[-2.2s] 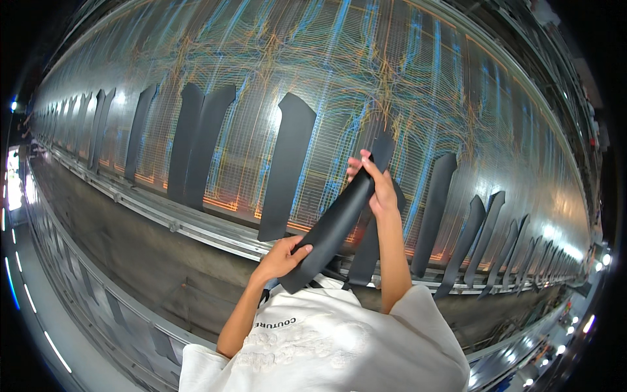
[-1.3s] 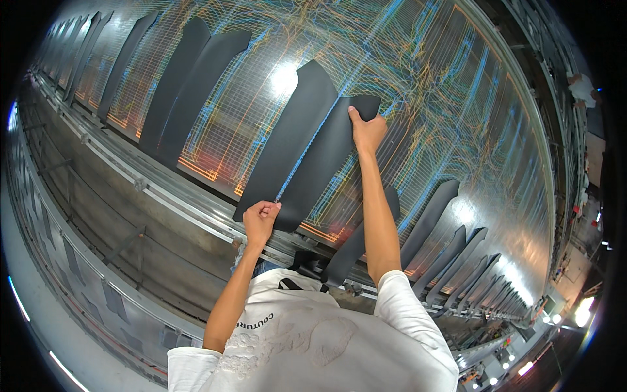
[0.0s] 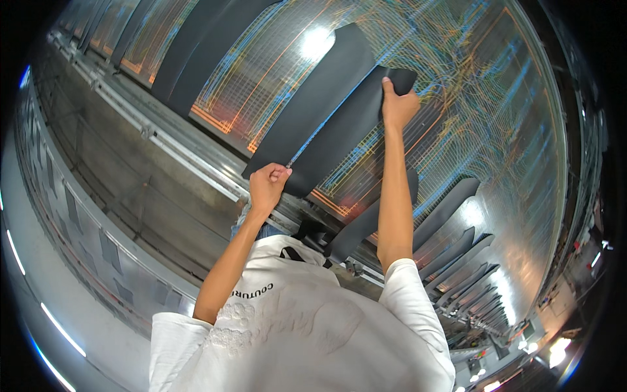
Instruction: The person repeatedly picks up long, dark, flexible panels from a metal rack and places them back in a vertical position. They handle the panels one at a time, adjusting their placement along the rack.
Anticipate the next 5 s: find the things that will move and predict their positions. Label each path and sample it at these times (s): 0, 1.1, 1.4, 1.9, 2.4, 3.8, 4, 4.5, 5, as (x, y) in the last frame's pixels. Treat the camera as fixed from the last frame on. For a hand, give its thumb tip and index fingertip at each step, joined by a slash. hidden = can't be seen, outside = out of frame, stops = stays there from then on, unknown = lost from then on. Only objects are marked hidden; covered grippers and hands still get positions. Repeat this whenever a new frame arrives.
long dark flexible panel: (338, 135) (338, 131) (331, 141) (341, 115) (344, 105) stops
long dark flexible panel: (362, 226) (362, 226) (362, 226) (362, 226) (367, 214) (411, 201) (411, 199) (411, 199) (405, 197)
left hand: (290, 170)/(284, 172) (287, 168)/(271, 173) (288, 167)/(271, 170) (276, 170)/(267, 160) (301, 191)/(293, 186) (443, 144)/(426, 118) (441, 144)/(424, 117) (440, 144)/(424, 117) (439, 141)/(426, 112)
right hand: (386, 80)/(394, 85) (388, 79)/(436, 75) (335, 116)/(360, 92) (281, 183)/(302, 154) (348, 225)/(355, 232) (377, 239)/(367, 246) (376, 239)/(367, 246) (379, 240)/(369, 250) (375, 238)/(368, 240)

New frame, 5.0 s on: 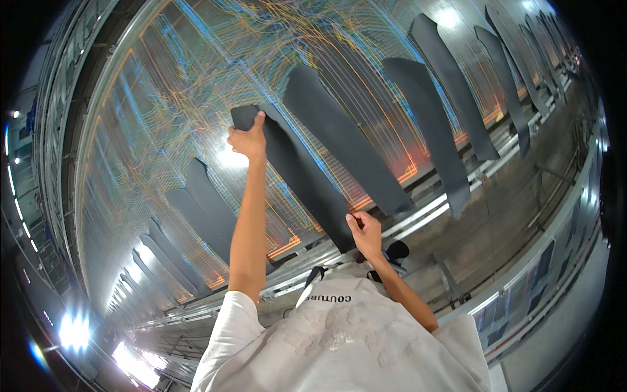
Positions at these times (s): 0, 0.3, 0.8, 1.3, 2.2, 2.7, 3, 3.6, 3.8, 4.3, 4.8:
long dark flexible panel: (302, 176) (301, 178) (300, 177) (300, 176) (293, 155) stops
long dark flexible panel: (433, 130) (433, 130) (433, 130) (433, 130) (433, 130) (433, 132) (426, 123) (426, 133) (415, 112) (417, 100) (415, 102)
left hand: (263, 113)/(236, 127) (263, 113)/(236, 126) (264, 111)/(242, 125) (264, 111)/(245, 125) (348, 215)/(330, 182) (353, 219)/(327, 182) (380, 210)/(368, 199) (388, 57)/(380, 62) (381, 43)/(351, 59) (383, 44)/(346, 54) (376, 47)/(347, 54)
right hand: (348, 215)/(353, 220) (348, 214)/(352, 221) (347, 213)/(351, 220) (347, 213)/(351, 220) (345, 218)/(357, 214) (448, 204)/(463, 204) (446, 183)/(454, 187) (476, 197)/(477, 188) (464, 175)/(466, 180) (459, 164)/(459, 168) (456, 164)/(458, 170)

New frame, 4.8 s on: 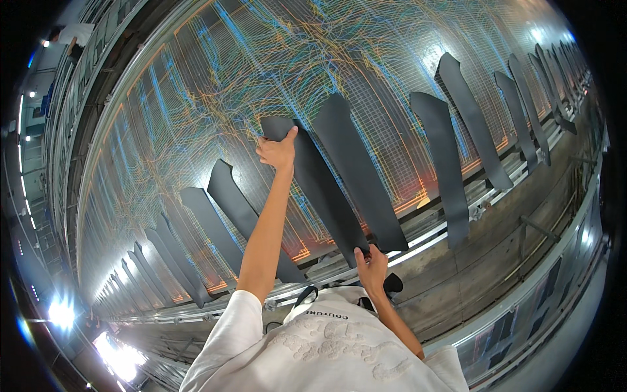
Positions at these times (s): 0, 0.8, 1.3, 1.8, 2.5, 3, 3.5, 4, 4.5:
long dark flexible panel: (319, 191) (317, 192) (316, 192) (314, 191) (316, 193) (308, 173) stops
long dark flexible panel: (445, 164) (445, 164) (445, 164) (445, 164) (445, 164) (445, 164) (436, 168) (443, 170) (424, 137)
left hand: (296, 130)/(270, 138) (292, 127)/(263, 136) (292, 128)/(262, 137) (291, 127)/(263, 137) (301, 136)/(267, 125) (359, 243)/(347, 206) (391, 230)/(377, 207) (430, 98)/(428, 102) (397, 74)/(363, 84)
right hand: (357, 250)/(363, 254) (359, 243)/(363, 248) (359, 242)/(362, 247) (359, 242)/(363, 247) (359, 242)/(362, 247) (384, 238)/(390, 244) (457, 231)/(457, 235) (485, 237)/(484, 241) (473, 190)/(476, 197)

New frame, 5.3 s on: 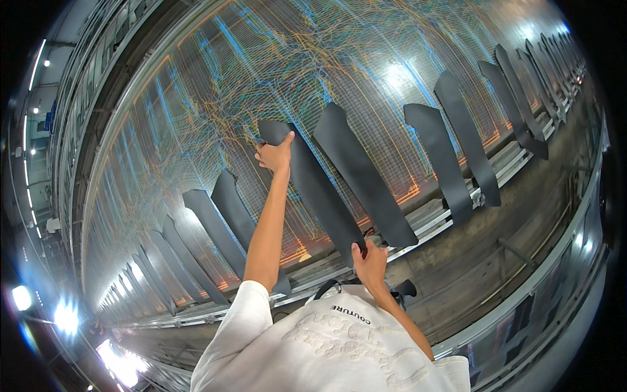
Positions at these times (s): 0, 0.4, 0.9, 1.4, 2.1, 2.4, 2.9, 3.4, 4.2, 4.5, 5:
long dark flexible panel: (318, 191) (317, 190) (312, 192) (312, 193) (312, 193) (314, 194) (306, 176) stops
long dark flexible panel: (442, 160) (442, 160) (442, 160) (442, 160) (442, 160) (442, 160) (442, 160) (427, 161) (423, 145) (412, 136) (413, 134)
left hand: (295, 133)/(266, 142) (293, 132)/(267, 142) (289, 132)/(264, 143) (290, 132)/(265, 142) (290, 132)/(264, 142) (292, 131)/(251, 136) (357, 236)/(343, 202) (386, 231)/(367, 199) (394, 82)/(387, 94) (385, 84)/(372, 98) (389, 83)/(374, 95)
right hand: (354, 246)/(363, 254) (353, 247)/(360, 252) (349, 239)/(357, 243) (350, 242)/(356, 244) (349, 241)/(356, 244) (348, 239)/(357, 246) (368, 238)/(381, 243) (456, 213)/(464, 207) (477, 182)/(477, 187) (459, 169)/(461, 173) (457, 167)/(458, 171)

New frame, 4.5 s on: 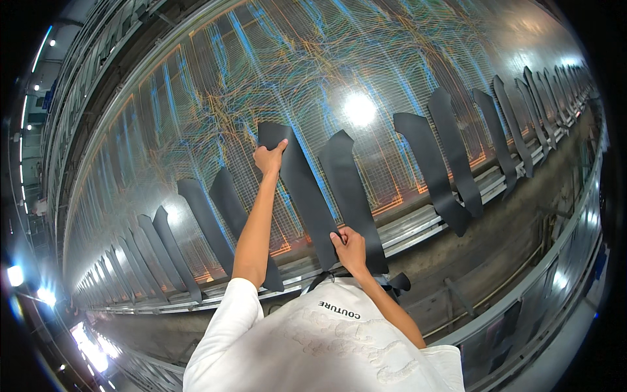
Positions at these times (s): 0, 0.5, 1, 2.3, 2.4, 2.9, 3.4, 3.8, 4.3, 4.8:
long dark flexible panel: (305, 193) (304, 192) (304, 192) (302, 193) (302, 192) (302, 191) (302, 191) (302, 191) (304, 191) (296, 172)
left hand: (286, 141)/(275, 153) (289, 140)/(275, 151) (290, 140)/(273, 150) (286, 140)/(269, 147) (286, 140)/(270, 147) (286, 139)/(269, 147) (287, 138)/(271, 147) (288, 139)/(269, 147) (287, 137)/(262, 138) (335, 224)/(321, 197)
right hand: (334, 234)/(339, 237) (335, 232)/(339, 234) (335, 232)/(339, 235) (332, 230)/(346, 229) (332, 230)/(346, 229) (331, 230)/(343, 231) (332, 230)/(344, 231) (332, 230)/(343, 230) (333, 230)/(343, 230) (341, 225)/(350, 225)

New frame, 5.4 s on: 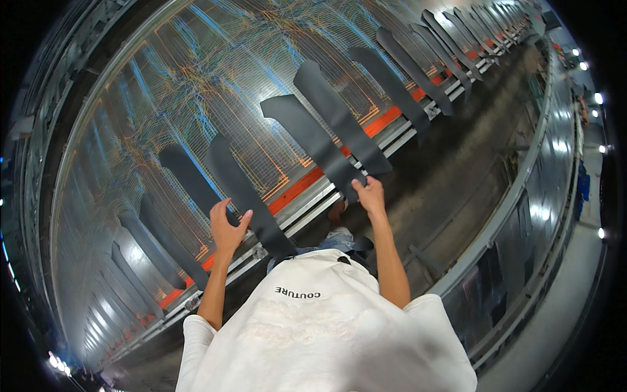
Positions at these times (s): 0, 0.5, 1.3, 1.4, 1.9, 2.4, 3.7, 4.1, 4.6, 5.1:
long dark flexible panel: (315, 143) (301, 160) (288, 138) (287, 140) (287, 139) (285, 140) (282, 141) (282, 141) (282, 139) (265, 120)
left hand: (252, 213)/(233, 200) (277, 119)/(287, 119) (258, 88)/(234, 102) (258, 87)/(234, 103) (257, 88)/(235, 104) (256, 89)/(234, 104) (257, 87)/(234, 103) (256, 88)/(234, 103) (265, 84)/(238, 81) (324, 152)/(306, 133)
right hand: (352, 180)/(358, 185) (365, 193)/(370, 189) (334, 161)/(339, 167) (334, 163)/(338, 168) (332, 161)/(337, 168) (331, 162)/(337, 169) (327, 164)/(336, 172) (327, 163)/(337, 172) (326, 166)/(334, 168) (388, 120)/(398, 119)

